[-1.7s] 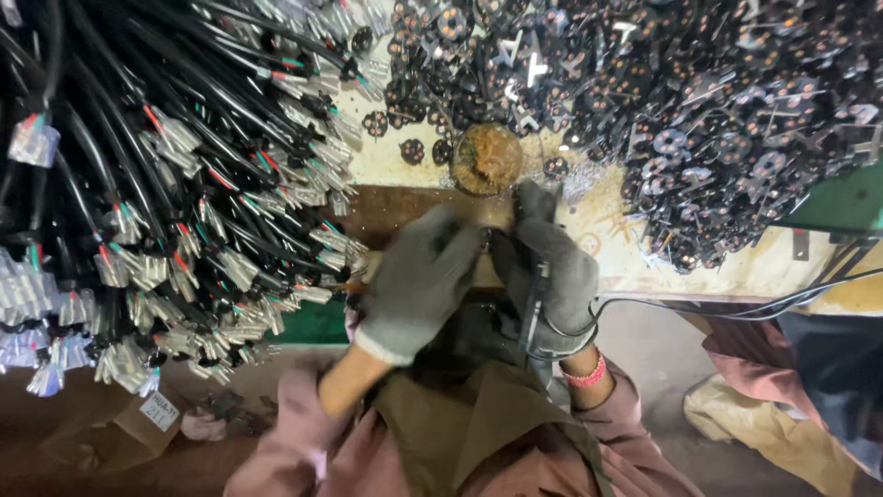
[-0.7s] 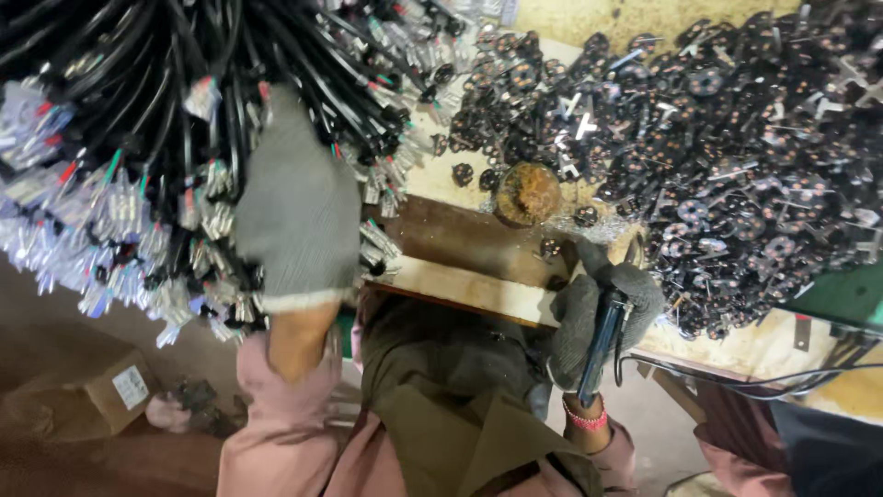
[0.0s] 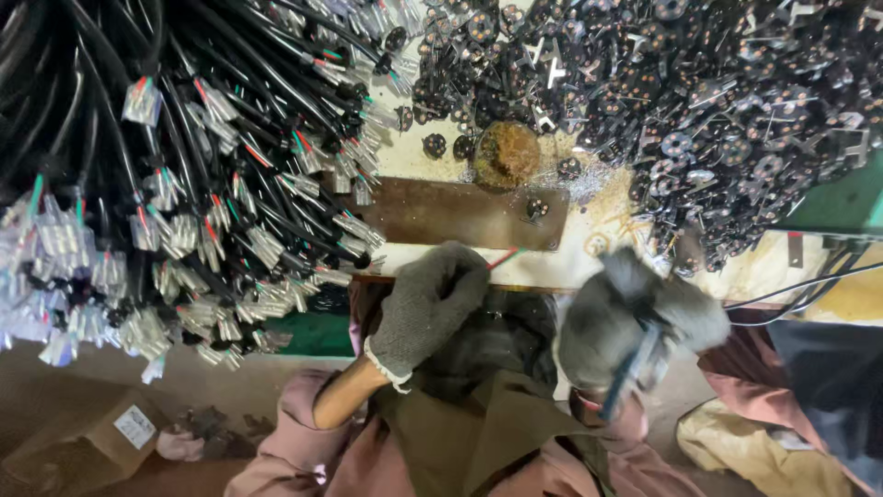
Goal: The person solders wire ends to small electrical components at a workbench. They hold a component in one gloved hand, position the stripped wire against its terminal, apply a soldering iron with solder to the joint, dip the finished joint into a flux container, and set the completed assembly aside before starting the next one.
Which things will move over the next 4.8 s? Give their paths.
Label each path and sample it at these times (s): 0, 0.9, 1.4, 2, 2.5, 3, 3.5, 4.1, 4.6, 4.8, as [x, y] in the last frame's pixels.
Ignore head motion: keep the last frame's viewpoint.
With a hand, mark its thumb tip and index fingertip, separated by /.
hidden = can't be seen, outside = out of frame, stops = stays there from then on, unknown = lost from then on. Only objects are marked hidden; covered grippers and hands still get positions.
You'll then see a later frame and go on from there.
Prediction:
blue-handled soldering iron: [648, 338] [578, 300] [593, 299] [569, 272] [553, 281] [565, 314] [555, 314] [561, 312] [557, 313] [569, 313]
black cable with red and green wires: [486, 269] [490, 286] [493, 287] [464, 197] [477, 239] [485, 246] [484, 259] [490, 253] stops
round black terminal disc: [537, 208] [537, 208] [537, 208] [534, 213] [505, 231] stops
left hand: [481, 277]/[481, 271] [497, 292]/[495, 272] [500, 292]/[500, 281] [484, 199]/[471, 194] [482, 246]/[478, 235] [494, 246]/[485, 241] [501, 250]/[483, 248] [500, 254]/[494, 242] [498, 262]/[492, 247] [500, 265]/[493, 248]
right hand: [568, 275]/[589, 268] [518, 287]/[525, 264] [551, 287]/[555, 264] [528, 233]/[565, 218] [508, 257]/[529, 230] [535, 303]/[556, 276] [524, 304]/[538, 280] stops

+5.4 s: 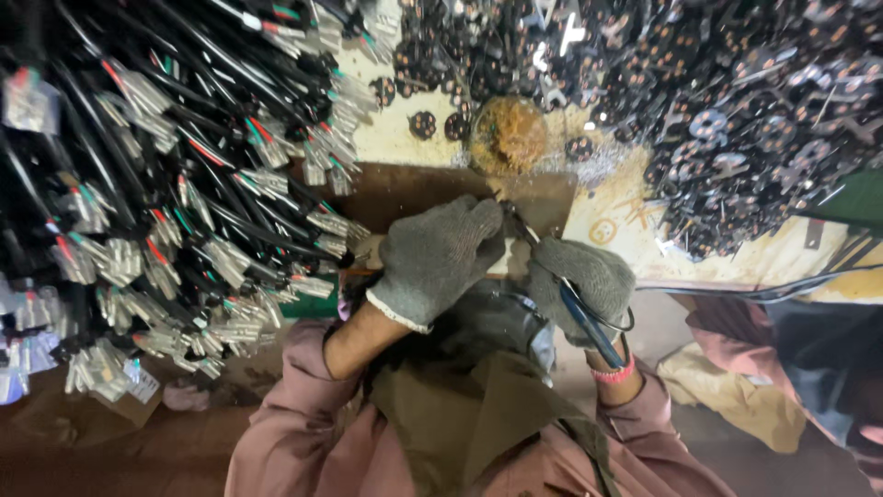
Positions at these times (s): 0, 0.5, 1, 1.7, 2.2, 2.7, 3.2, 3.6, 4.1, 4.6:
blue-handled soldering iron: [567, 293] [566, 295] [562, 296] [652, 300] [594, 289] [581, 267] [573, 281] [578, 277] [578, 273] [592, 275]
black cable with red and green wires: [490, 232] [490, 231] [490, 231] [480, 235] [496, 232] [494, 230] [492, 241] [503, 244] [498, 236] [507, 236]
left hand: [495, 236]/[491, 224] [496, 242]/[489, 223] [495, 240]/[486, 228] [482, 239]/[479, 230] [498, 235]/[494, 230] [501, 238]/[494, 216] [489, 256]/[492, 228] [495, 256]/[495, 241] [497, 247]/[498, 230] [505, 246]/[501, 235]
right hand: [530, 275]/[543, 255] [528, 277]/[543, 257] [525, 285]/[535, 260] [629, 276]/[626, 258] [565, 253]/[577, 238] [530, 235]/[554, 218] [513, 258]/[520, 249] [529, 252]/[568, 232] [525, 244]/[534, 229] [527, 250]/[560, 230]

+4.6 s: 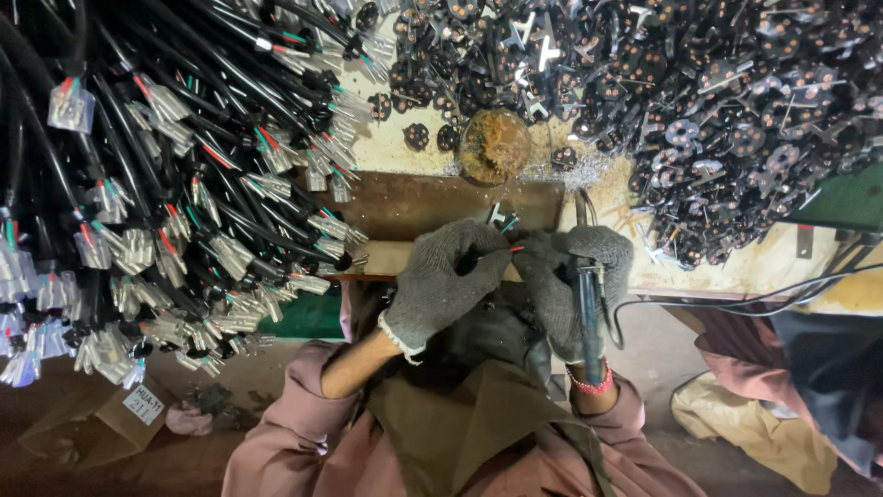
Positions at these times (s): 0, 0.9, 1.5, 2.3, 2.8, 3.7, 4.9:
blue-handled soldering iron: [586, 287] [552, 292] [551, 289] [576, 313] [547, 315] [562, 314] [546, 315]
black cable with red and green wires: [502, 248] [484, 256] [492, 238] [492, 239] [495, 239] [497, 237] [495, 228]
left hand: [499, 256]/[495, 245] [486, 260]/[483, 250] [495, 241]/[489, 226] [491, 242]/[488, 228] [498, 249]/[493, 233] [495, 249]/[496, 231] [492, 254]/[490, 236]
right hand: [523, 264]/[553, 243] [514, 257]/[523, 234] [512, 256]/[521, 226] [531, 272]/[540, 256] [514, 298]/[530, 276] [521, 295]/[538, 274] [520, 304]/[534, 280]

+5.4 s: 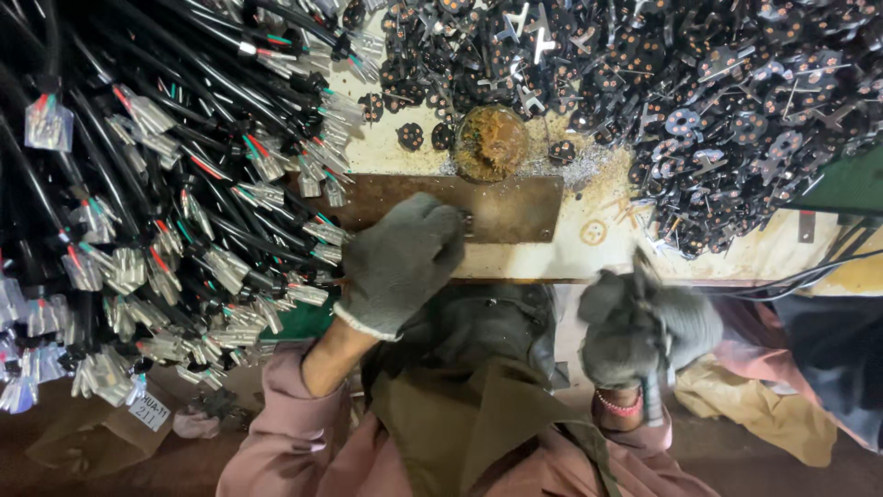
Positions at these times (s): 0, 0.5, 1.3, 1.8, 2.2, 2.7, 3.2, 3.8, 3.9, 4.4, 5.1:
blue-handled soldering iron: [651, 331] [579, 281] [559, 285] [557, 266] [625, 240] [608, 249] [647, 290] [577, 281] [580, 281] [578, 283] [577, 295]
black cable with red and green wires: [458, 228] [460, 227] [472, 226] [484, 232] [687, 6] hidden hidden hidden hidden hidden hidden
black cable with red and green wires: hidden hidden hidden hidden hidden hidden [522, 288] [491, 263] [494, 261] [487, 265] [481, 277]
left hand: [465, 237]/[460, 230] [461, 234]/[456, 223] [473, 234]/[469, 224] [460, 265]/[464, 239] [610, 198]/[623, 156] [274, 147]/[266, 144] [489, 290]/[493, 290] [480, 276]/[481, 258] [482, 275]/[485, 259] [474, 266]/[478, 246] [485, 288]/[485, 275]
right hand: [610, 304]/[612, 279] [555, 222]/[559, 216] [552, 246]/[556, 222] [522, 237]/[548, 218] [556, 244]/[569, 240] [579, 223]/[585, 218] [569, 253]/[582, 241] [512, 267]/[523, 248] [506, 268]/[516, 248] [504, 264]/[523, 249] [512, 281]/[518, 267]

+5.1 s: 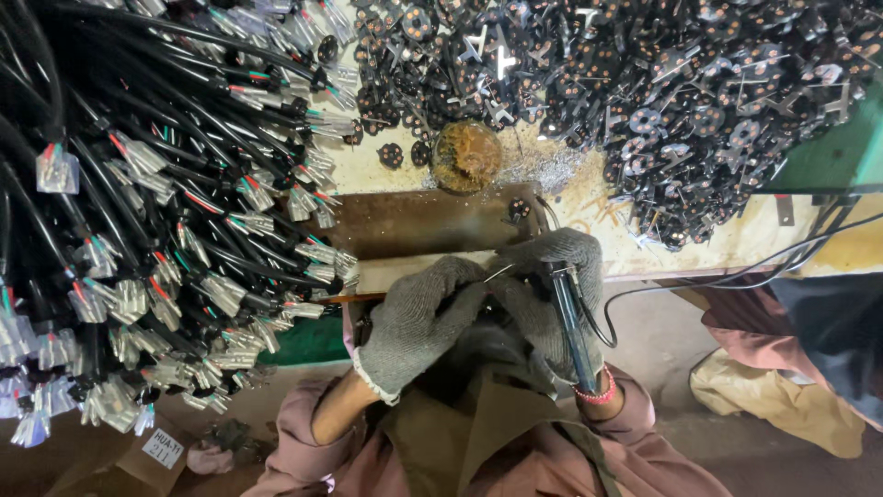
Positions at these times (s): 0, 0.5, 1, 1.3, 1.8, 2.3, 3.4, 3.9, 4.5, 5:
blue-handled soldering iron: [566, 294] [572, 291] [581, 281] [562, 272] [537, 277] [558, 313] [559, 307] [540, 313] stops
black cable with red and green wires: [472, 284] [471, 288] [477, 279] [423, 199] [457, 244] [467, 244] [476, 252] stops
round black terminal disc: [519, 210] [519, 210] [519, 210] [513, 215] [481, 222] stops
left hand: [476, 295]/[476, 282] [478, 292]/[480, 275] [486, 284]/[482, 273] [442, 194]/[432, 195] [467, 247]/[460, 237] [474, 247]/[469, 238] [488, 246]/[480, 235] [488, 266]/[484, 230] [485, 255]/[479, 234] [484, 259]/[479, 234]
right hand: [502, 287]/[506, 272] [519, 282]/[533, 269] [511, 286]/[522, 264] [516, 239]/[533, 210] [494, 256]/[519, 239] [530, 303]/[535, 281] [533, 301]/[539, 276] [517, 298]/[522, 279] stops

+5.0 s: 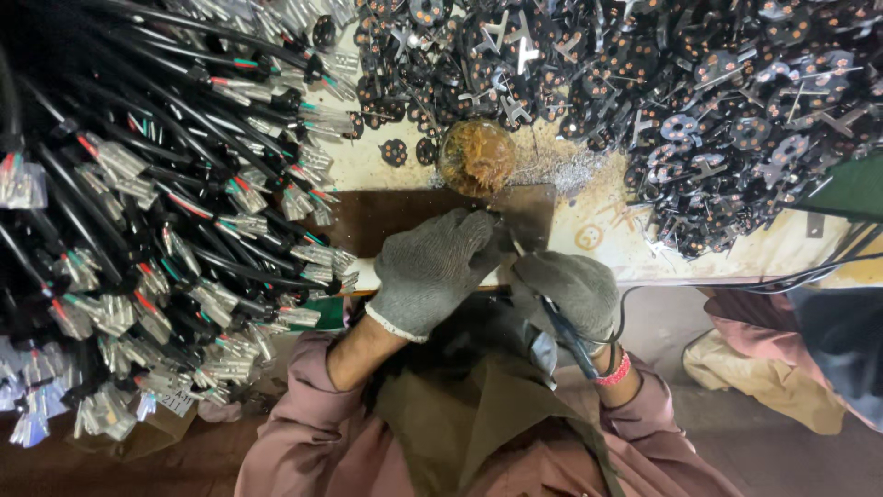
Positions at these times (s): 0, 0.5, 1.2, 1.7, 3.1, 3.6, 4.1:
blue-handled soldering iron: [548, 306] [626, 327] [520, 302] [577, 292] [607, 275] [544, 286] [548, 285]
black cable with red and green wires: [483, 248] [476, 241] [487, 230] [497, 264] [432, 147] [470, 281] [486, 244]
round black terminal disc: [495, 218] [487, 228] [500, 219] [506, 229] hidden [483, 239] [492, 229]
left hand: [491, 252]/[486, 226] [480, 244]/[481, 228] [493, 229]/[477, 221] [489, 281]/[498, 254] [423, 168]/[420, 159] [469, 285]/[468, 276] [480, 250]/[480, 235]
right hand: [520, 289]/[527, 272] [565, 261]/[594, 244] [504, 288]/[499, 271] [509, 271]/[518, 260] [555, 239]/[582, 227] [500, 254]/[514, 228] [512, 253]/[518, 226]

